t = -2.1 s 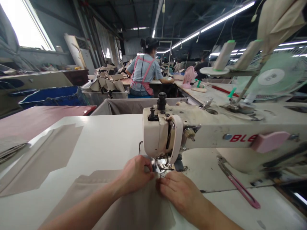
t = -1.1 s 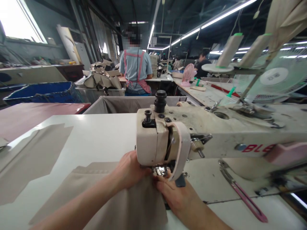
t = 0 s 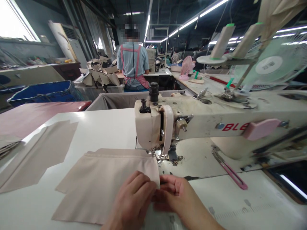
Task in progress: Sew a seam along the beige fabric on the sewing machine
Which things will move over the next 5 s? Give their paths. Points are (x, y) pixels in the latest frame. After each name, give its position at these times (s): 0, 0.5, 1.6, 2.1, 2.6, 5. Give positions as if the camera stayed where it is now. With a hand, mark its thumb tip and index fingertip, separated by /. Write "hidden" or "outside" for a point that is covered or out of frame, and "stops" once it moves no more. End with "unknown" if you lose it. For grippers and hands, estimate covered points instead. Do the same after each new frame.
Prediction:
beige fabric piece: (106, 183) (109, 181) (107, 177) (109, 158) (98, 180) (133, 167)
left hand: (151, 187)/(154, 193) (157, 200)/(160, 195) (147, 167)/(153, 164) unknown
right hand: (151, 191)/(150, 183) (152, 195)/(149, 200) (158, 191)/(150, 194) (159, 175)/(150, 167) (167, 177)/(159, 162) unknown

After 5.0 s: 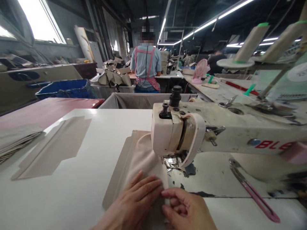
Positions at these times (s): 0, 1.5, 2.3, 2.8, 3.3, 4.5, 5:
beige fabric piece: (141, 171) (119, 189) (122, 183) (123, 178) (117, 169) (112, 167) (112, 170)
left hand: (148, 208)/(164, 193) (147, 202)/(162, 187) (169, 178)/(175, 177) (166, 171)/(167, 174) (158, 169)/(157, 173) (158, 171)/(159, 167) (160, 188)/(166, 189)

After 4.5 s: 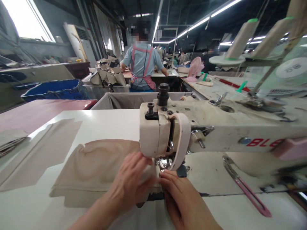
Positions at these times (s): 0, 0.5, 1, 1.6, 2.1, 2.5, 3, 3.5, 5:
beige fabric piece: (102, 171) (102, 175) (103, 164) (103, 163) (104, 164) (103, 165) (103, 165) (104, 165) (105, 160)
left hand: (152, 172)/(153, 168) (153, 191)/(160, 190) (154, 171)/(158, 172) (153, 170)/(157, 174) (154, 168)/(157, 173) (155, 169)/(158, 173) (154, 168)/(157, 173) (154, 168)/(158, 173) (152, 157)/(154, 160)
right hand: (172, 194)/(159, 181) (171, 214)/(155, 191) (172, 195)/(156, 174) (171, 197)/(156, 174) (173, 197)/(156, 172) (173, 198)/(156, 172) (175, 193)/(158, 172) (175, 194)/(158, 173) (176, 192)/(161, 175)

